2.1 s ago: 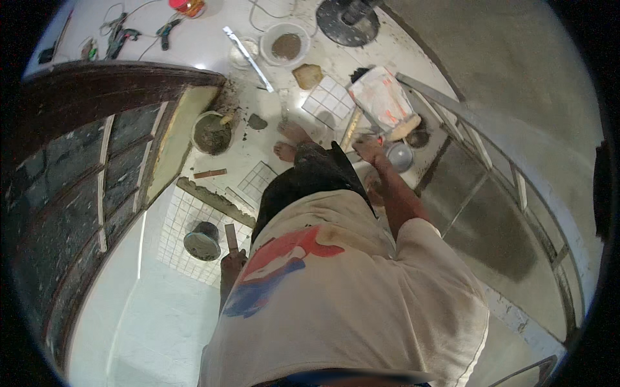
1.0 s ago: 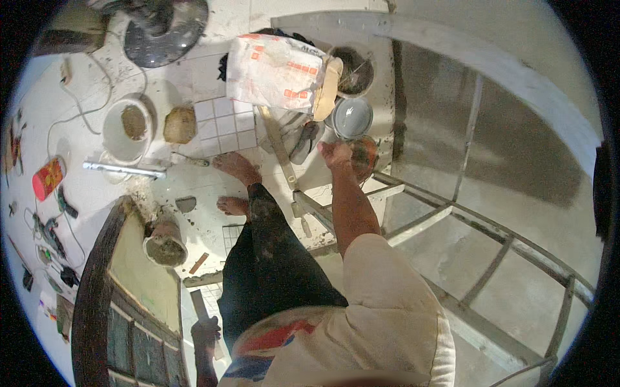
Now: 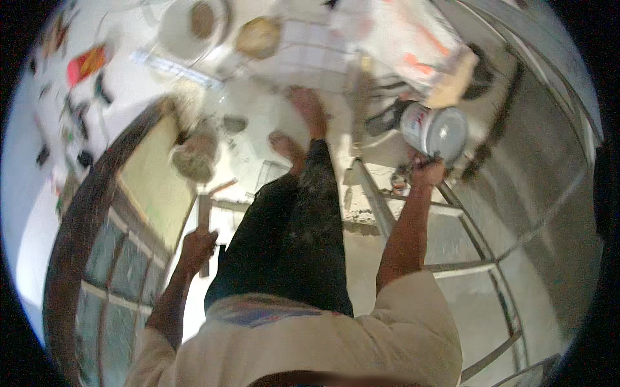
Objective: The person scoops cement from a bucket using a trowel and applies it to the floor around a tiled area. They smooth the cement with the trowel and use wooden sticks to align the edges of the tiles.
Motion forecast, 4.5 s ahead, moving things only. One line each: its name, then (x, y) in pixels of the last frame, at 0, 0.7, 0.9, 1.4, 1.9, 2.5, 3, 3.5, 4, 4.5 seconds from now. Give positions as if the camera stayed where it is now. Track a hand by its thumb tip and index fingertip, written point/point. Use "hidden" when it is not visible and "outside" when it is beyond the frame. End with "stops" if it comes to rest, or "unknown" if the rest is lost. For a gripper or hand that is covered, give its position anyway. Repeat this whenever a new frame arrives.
narrow tile strip with terracotta back: (204, 232) (222, 246) (219, 247) (217, 236) (226, 255) (269, 284) (277, 285) (266, 305) (279, 314) (317, 289)
small gray water pail: (436, 133) (255, 133) stops
white cement bucket with wire handle: (478, 73) (478, 73) (478, 73) (471, 70) (483, 119) (208, 221) (161, 320) (186, 305) (242, 266) (313, 243)
left hand: (216, 232)/(212, 243) (229, 244)/(227, 231) (227, 244)/(226, 233) (216, 227)/(224, 221) (237, 257)/(237, 251) (276, 303)/(276, 297) (293, 300)/(293, 292) (279, 318)/(282, 312) (277, 333)/(282, 329) (324, 295)/(313, 279)
right hand: (434, 155)/(429, 149) (284, 128)/(286, 120) (262, 124)/(268, 116) (482, 81)/(489, 79) (513, 146)/(521, 139) (247, 253)/(270, 259) (161, 348)/(158, 351) (186, 323)/(178, 320) (253, 278)/(249, 270) (327, 249)/(325, 242)

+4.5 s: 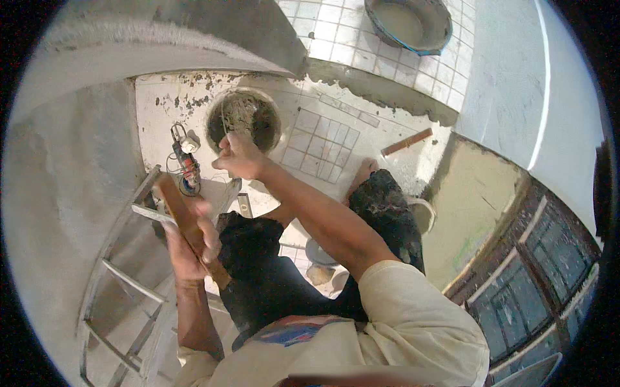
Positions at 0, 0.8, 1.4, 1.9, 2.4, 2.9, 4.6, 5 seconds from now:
narrow tile strip with terracotta back: (192, 230) (194, 147) (203, 174) (235, 183) (247, 175) (230, 176) (211, 155) (187, 150)
left hand: (168, 219)/(209, 210) (164, 141)/(180, 121) (165, 171)/(181, 143) (229, 186)/(194, 152) (249, 178)/(256, 173) (192, 178)/(207, 155) (197, 161)/(201, 139) (172, 155)/(174, 139)
right hand: (215, 165)/(224, 147) (217, 164)/(213, 149) (220, 189)/(234, 174) (270, 206)/(278, 196) (274, 190)/(289, 187) (282, 185)/(281, 168) (415, 223)/(420, 225) (399, 243)/(404, 240)

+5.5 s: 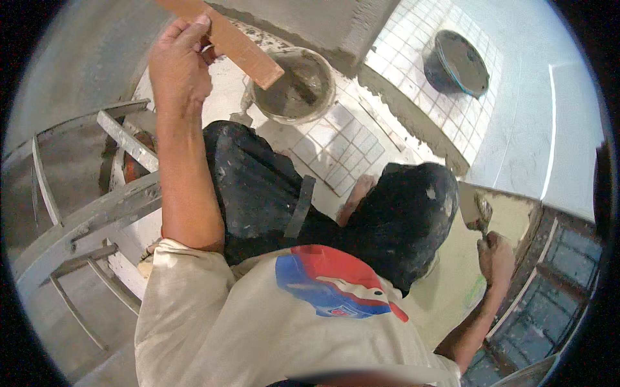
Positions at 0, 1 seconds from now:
narrow tile strip with terracotta back: (225, 37) (225, 66)
wooden-handled trowel: (483, 221) (319, 65)
left hand: (203, 19)/(207, 24) (195, 36)/(200, 35)
right hand: (481, 240)/(488, 238) (309, 76)/(311, 71)

